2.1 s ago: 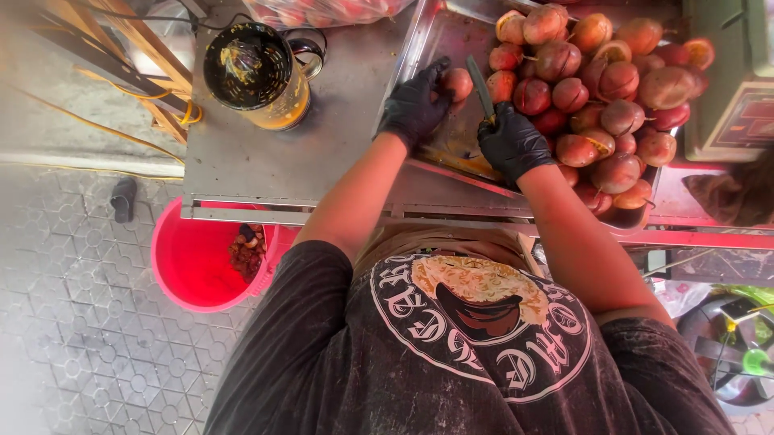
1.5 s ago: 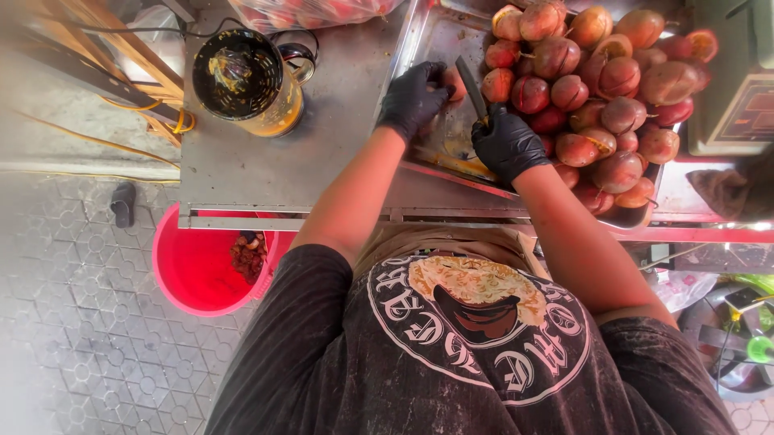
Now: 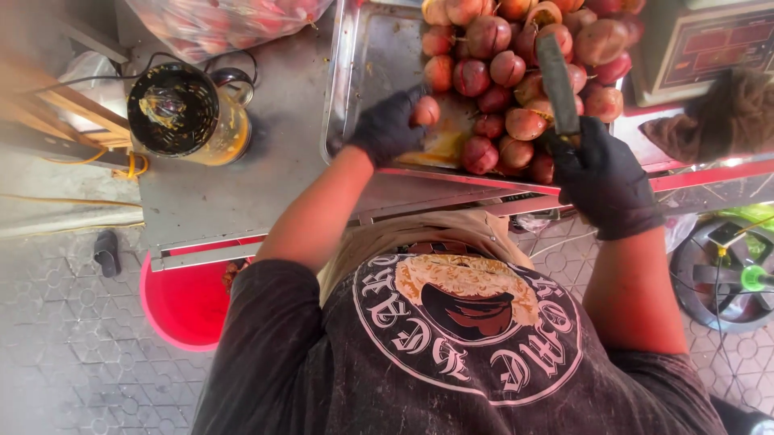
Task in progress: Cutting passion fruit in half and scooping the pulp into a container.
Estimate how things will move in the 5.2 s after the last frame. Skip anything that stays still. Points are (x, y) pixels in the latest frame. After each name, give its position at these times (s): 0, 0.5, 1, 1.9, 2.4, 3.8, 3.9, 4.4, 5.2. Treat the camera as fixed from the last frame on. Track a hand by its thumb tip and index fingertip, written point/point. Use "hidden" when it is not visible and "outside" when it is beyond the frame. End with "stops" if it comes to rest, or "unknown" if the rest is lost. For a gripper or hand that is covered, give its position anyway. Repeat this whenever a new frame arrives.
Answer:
knife: (560, 94) (493, 104) (420, 119) (403, 91) (415, 113) (630, 136) (631, 133) hidden hidden
steel tray of passion fruit: (474, 82) (474, 82) (474, 82) (474, 82) (474, 82) (481, 90) (485, 93) (457, 100) (457, 100)
electric citrus juicer: (185, 116) (185, 116) (185, 116) (185, 116) (185, 116) (185, 116) (185, 116) (185, 116) (280, 144)
passion fruit: (424, 111) (443, 114) stops
passion fruit: hidden (396, 117) (388, 114) (381, 96) (398, 99) (421, 140) stops
left hand: (429, 128)/(433, 89) (419, 117)/(398, 83) (396, 134)/(380, 99) (396, 107)/(388, 97) (399, 108)/(391, 90) (362, 121)/(334, 79) (360, 127)/(321, 88) (251, 183)/(222, 173) (241, 166)/(270, 150)
right hand: (550, 146)/(558, 140) (501, 162)/(499, 148) (434, 150)/(442, 141) (412, 122)/(421, 110) (415, 128)/(427, 128) (622, 151)/(636, 147) (637, 137)/(646, 136) (435, 117)/(424, 102) (320, 104)/(333, 93)

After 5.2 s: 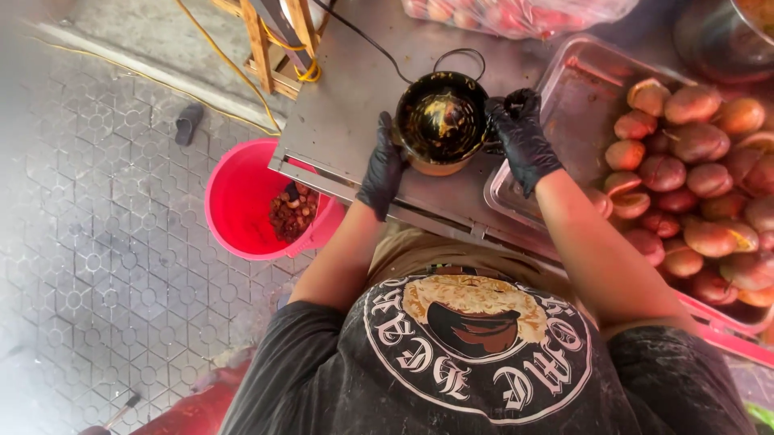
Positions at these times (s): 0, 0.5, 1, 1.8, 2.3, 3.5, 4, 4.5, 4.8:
passion fruit: (595, 203) (588, 186) (581, 169) (499, 157) (492, 137) (527, 77) (536, 88) (546, 98) (540, 99)
left hand: (384, 119)/(409, 117) (359, 102)/(394, 90) (451, 167)/(444, 134) (511, 186)/(515, 116) (485, 125)/(486, 83) (445, 129)/(451, 86) (460, 126)/(474, 100) (447, 115)/(453, 99) (445, 114)/(445, 90)
right hand: (491, 104)/(507, 100) (538, 145)/(550, 112) (560, 191)/(570, 162) (512, 151)/(509, 135) (515, 110)/(505, 102) (563, 49)/(524, 56) (569, 60)/(531, 64) (572, 87)/(538, 91) (568, 84)/(533, 88)

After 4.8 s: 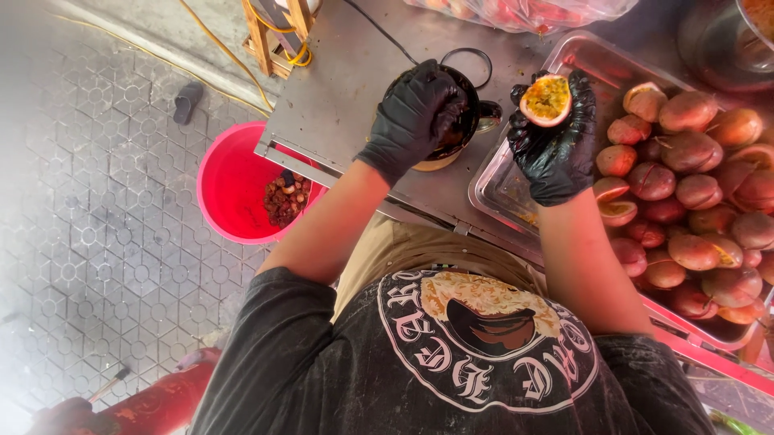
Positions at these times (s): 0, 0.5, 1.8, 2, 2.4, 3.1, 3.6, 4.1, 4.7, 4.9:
passion fruit: (547, 100) (534, 108) (531, 116) (523, 115) (490, 100) (430, 108) (428, 113) (430, 109) (440, 108) (434, 93)
passion fruit half: (434, 106) (432, 108) (433, 107) (425, 109) (427, 108) (345, 82) (223, 189) hidden hidden hidden
left hand: (450, 108)/(452, 83) (456, 102)/(463, 83) (447, 108)/(443, 80) (449, 102)/(443, 84) (462, 106)/(452, 97) (320, 72)/(335, 57) (187, 185)/(207, 176) (248, 69)/(237, 39) (417, 59)/(432, 42) (409, 50)/(422, 20)
right hand: (573, 88)/(538, 90) (566, 86)/(533, 90) (564, 91)/(533, 96) (558, 92)/(525, 94) (520, 81)/(498, 72) (430, 106)/(429, 83) (409, 121)/(406, 101) (408, 119)/(413, 103) (405, 128)/(412, 105) (430, 100)/(450, 35)

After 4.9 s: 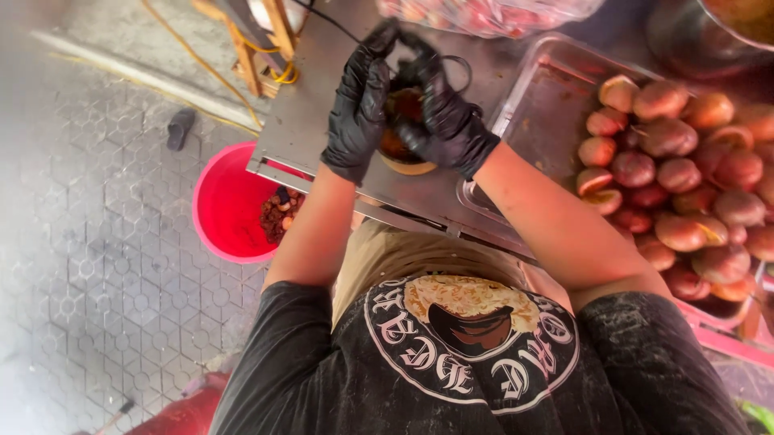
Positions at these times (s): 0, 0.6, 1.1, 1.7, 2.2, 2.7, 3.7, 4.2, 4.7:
passion fruit: (409, 106) (407, 112) (411, 111) (410, 114) (409, 113) (279, 108) (405, 112) (412, 113) (396, 92)
passion fruit: (660, 100) (646, 100) (586, 80) (550, 101) (534, 130) (542, 119) (558, 123) (536, 126) (529, 129)
left hand: (380, 67)/(391, 37) (439, 103)/(430, 101) (427, 122)/(428, 94) (417, 117)/(422, 94) (423, 116)/(425, 93) (252, 104)/(259, 85) (417, 117)/(418, 91) (425, 114)/(423, 89) (395, 79)/(405, 75)
right hand: (406, 113)/(418, 51) (628, 117)/(642, 94) (549, 98)/(600, 46) (517, 120)/(564, 71) (505, 141)/(535, 118) (525, 124)/(541, 103) (559, 123)/(561, 102) (548, 133)/(548, 107) (542, 132)/(540, 110)

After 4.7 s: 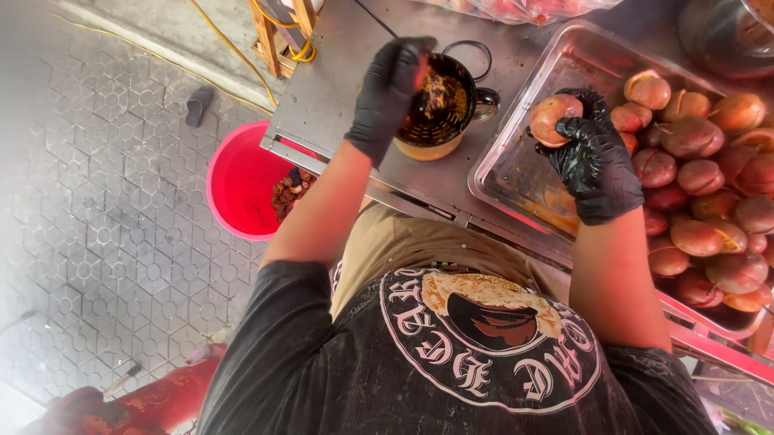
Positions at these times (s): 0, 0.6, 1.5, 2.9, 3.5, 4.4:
passion fruit: (418, 73) (242, 131) hidden hidden hidden hidden
passion fruit: (555, 120) (566, 99) (487, 46) (535, 49) (532, 54) (519, 63)
passion fruit half: hidden hidden (442, 66) (442, 93) stops
left hand: (419, 59)/(430, 55) (209, 119)/(226, 111) (422, 64)/(440, 45) (446, 95)/(449, 60) (446, 94)/(446, 60) (448, 107)/(443, 63)
right hand: (568, 125)/(568, 101) (537, 111)/(538, 87) (528, 15)/(485, 29) (584, 27)/(530, 19) (585, 32)/(524, 23) (561, 41)/(517, 37)

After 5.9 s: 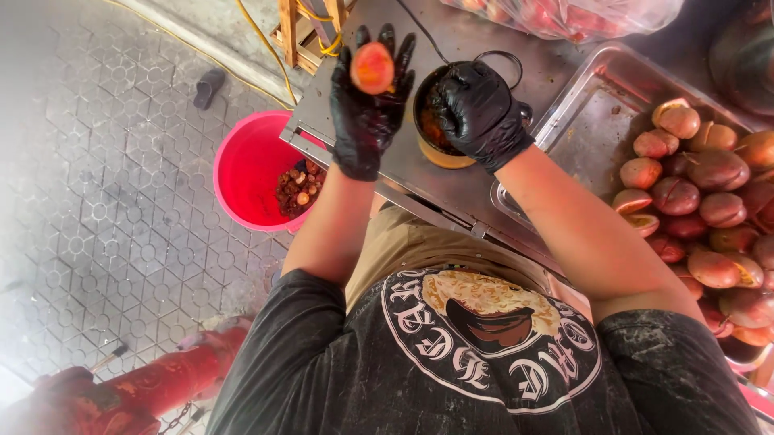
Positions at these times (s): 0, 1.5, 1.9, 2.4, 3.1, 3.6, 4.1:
passion fruit: (460, 103) (458, 103) (464, 100) (459, 99) (455, 95) (454, 94) (312, 68)
passion fruit: (676, 118) (676, 118) (669, 116) (650, 100) (597, 75) (571, 98) (575, 91)
left hand: (340, 52)/(365, 27) (420, 61)/(426, 27) (488, 90)/(490, 79) (485, 91)/(484, 83) (489, 95)/(495, 95) (490, 91)/(494, 92) (278, 42)/(291, 25)
right hand: (443, 110)/(444, 83) (454, 95)/(449, 63) (650, 67)/(668, 64) (625, 107)/(688, 80) (566, 94)/(616, 65) (534, 118)/(583, 74) (542, 106)/(583, 73)

